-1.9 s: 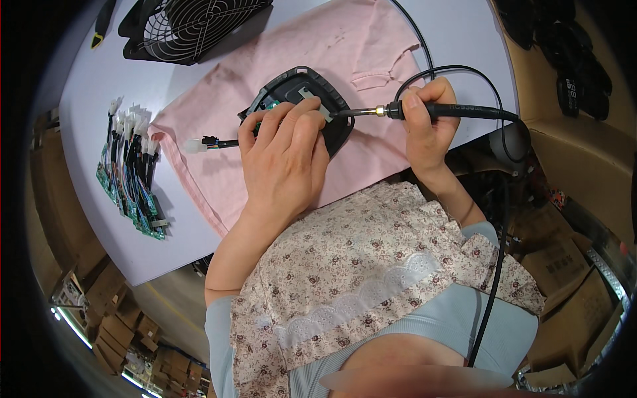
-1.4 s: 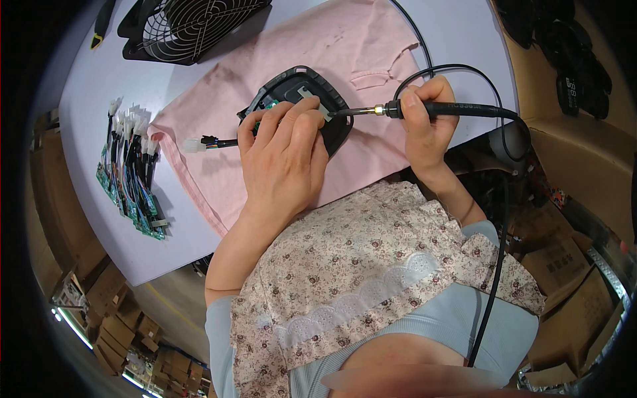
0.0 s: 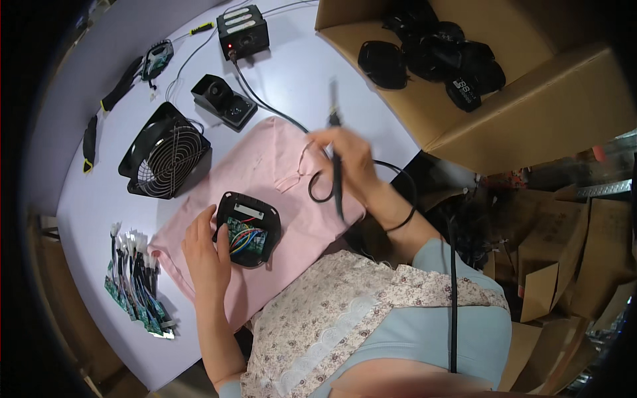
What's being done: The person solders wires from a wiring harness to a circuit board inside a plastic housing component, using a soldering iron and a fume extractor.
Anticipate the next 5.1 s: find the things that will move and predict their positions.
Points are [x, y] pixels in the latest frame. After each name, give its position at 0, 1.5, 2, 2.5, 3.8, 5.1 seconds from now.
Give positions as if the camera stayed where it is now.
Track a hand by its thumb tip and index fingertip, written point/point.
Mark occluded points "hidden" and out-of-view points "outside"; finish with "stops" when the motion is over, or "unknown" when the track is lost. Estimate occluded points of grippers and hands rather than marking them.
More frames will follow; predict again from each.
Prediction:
black soldering iron: [335, 139] [331, 131] [313, 157] [314, 153] [303, 162] [294, 169]
black plastic housing with fitted wired boards: [247, 230] [237, 237] [246, 375] hidden hidden hidden
black plastic housing shell: [383, 65] [296, 165] [281, 189] [285, 188] [266, 208] [257, 215]
green circuit board with wiring harness: hidden hidden hidden hidden [207, 246] [255, 223]
left hand: [221, 230]/[212, 209] [216, 220]/[211, 213] [226, 375]/[228, 374] [200, 352]/[204, 352] [230, 272]/[198, 250] [270, 250]/[256, 226]
right hand: [313, 150]/[315, 141] [298, 142]/[316, 129] [291, 169]/[299, 159] [295, 166]/[304, 160] [281, 188]/[290, 173] [278, 208]/[272, 182]

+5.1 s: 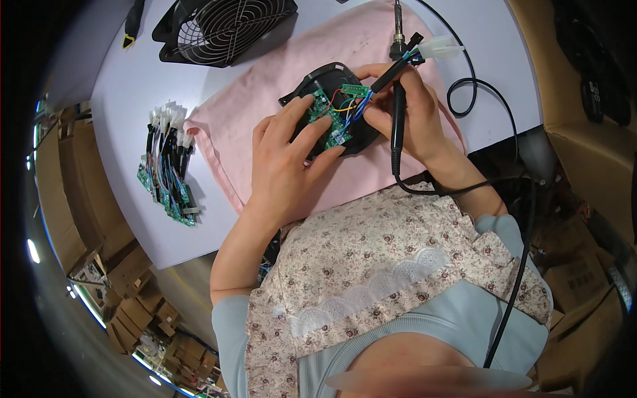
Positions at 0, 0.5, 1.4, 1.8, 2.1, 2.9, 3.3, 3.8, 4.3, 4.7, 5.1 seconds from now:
black soldering iron: [399, 72] [397, 70] [465, 78] [445, 87] [386, 73] [397, 58] [395, 66] [397, 62] [399, 61] [398, 60] [408, 58]
left hand: [335, 154]/[327, 122] [332, 151]/[324, 125] [313, 153]/[327, 117] [326, 160]/[342, 131] [325, 162]/[339, 140] [331, 165]/[345, 143] stops
right hand: [362, 110]/[366, 77] [361, 108]/[363, 78] [423, 67]/[445, 53] [388, 107]/[415, 101] [356, 103]/[363, 77] [381, 51]/[400, 47] [378, 55]/[395, 58] [379, 48]/[398, 55] stops

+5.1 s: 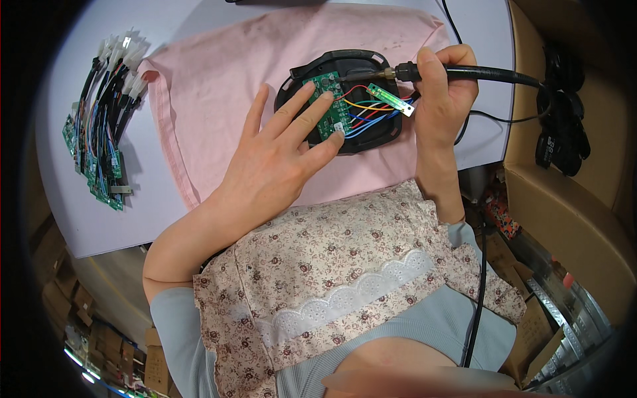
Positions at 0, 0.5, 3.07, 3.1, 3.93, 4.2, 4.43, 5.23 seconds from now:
black soldering iron: [438, 77] [456, 84] [425, 120] [425, 120] [425, 120] [425, 122] [429, 123] [405, 114]

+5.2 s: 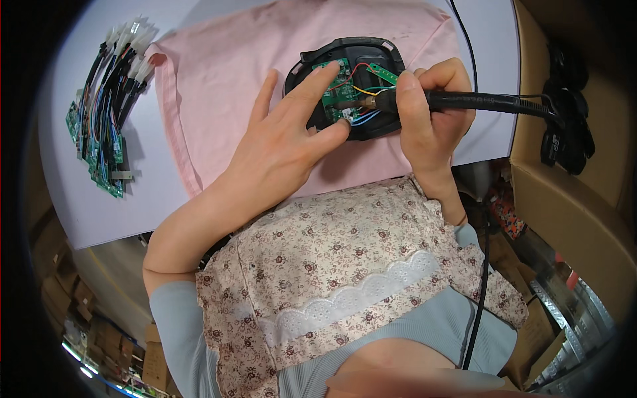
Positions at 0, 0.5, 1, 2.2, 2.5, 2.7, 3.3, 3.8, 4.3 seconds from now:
black soldering iron: [414, 100] [414, 99] hidden [498, 101] [511, 115] [491, 97] [508, 94] [496, 92] [495, 127]
black plastic housing shell: [347, 89] [347, 89] [347, 89] [347, 89] [347, 89] [348, 87] [346, 87] [330, 88] [335, 91]
green circuit board with wiring harness: [336, 93] [336, 93] [336, 93] [336, 93] [336, 93] [338, 90] [360, 96] [356, 101] [349, 99]
left hand: [321, 143]/[338, 126] [324, 143]/[337, 126] [322, 142]/[338, 125] [321, 139]/[338, 121] [310, 137]/[329, 117] [313, 134]/[329, 110] [373, 97]/[386, 57] [335, 78]/[367, 68] [329, 89]/[363, 82]

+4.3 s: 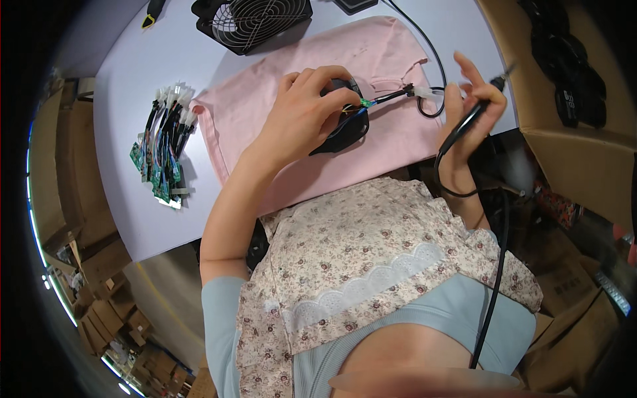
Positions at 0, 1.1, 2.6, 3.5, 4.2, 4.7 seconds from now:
black soldering iron: [485, 100] [416, 80] [345, 110] [357, 107] [376, 100] [399, 99]
black plastic housing shell: [327, 111] [319, 122] [312, 133] [311, 131] [318, 134] [320, 133]
green circuit board with wiring harness: [338, 114] [319, 133] [310, 129] [308, 130] [315, 138] [316, 139]
left hand: [332, 113]/[354, 100] [307, 129]/[321, 116] [312, 144]/[297, 131] [266, 152]/[266, 135] [312, 136]/[322, 105] [325, 140]/[331, 124]
right hand: [445, 89]/[474, 90] [380, 81]/[403, 82] [326, 144]/[320, 135] [331, 144]/[343, 134] [343, 132]/[352, 122] [356, 122]/[374, 108]

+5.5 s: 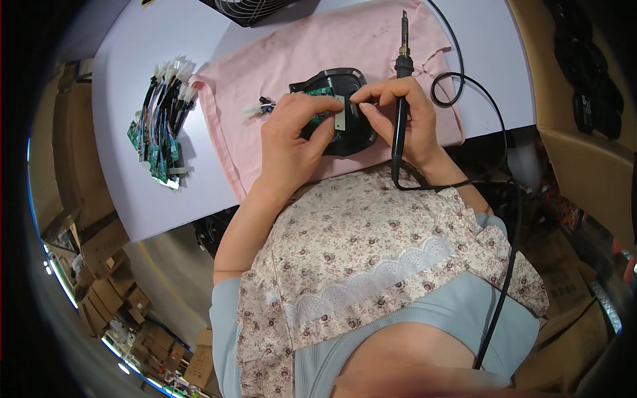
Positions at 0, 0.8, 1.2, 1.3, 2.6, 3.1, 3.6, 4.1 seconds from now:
black soldering iron: [403, 82] [405, 72] [401, 72] [399, 70] [392, 78] [392, 79] [387, 78] [382, 78]
green circuit board with wiring harness: [322, 111] [324, 116] [323, 117] [321, 118] [320, 126] [322, 127] [324, 126] [314, 119]
left hand: [330, 121]/[336, 107] [314, 114]/[320, 93] [325, 110]/[332, 101] [326, 112]/[330, 103] [332, 108]/[331, 96] [336, 107]/[331, 71] [337, 101]/[329, 75] [313, 126]/[307, 120]
right hand: [364, 108]/[375, 98] [362, 96]/[383, 80] [361, 94]/[378, 82] [361, 94]/[378, 82] [353, 106]/[374, 91] [354, 107]/[374, 93] [350, 108]/[370, 90] [343, 111]/[363, 89]

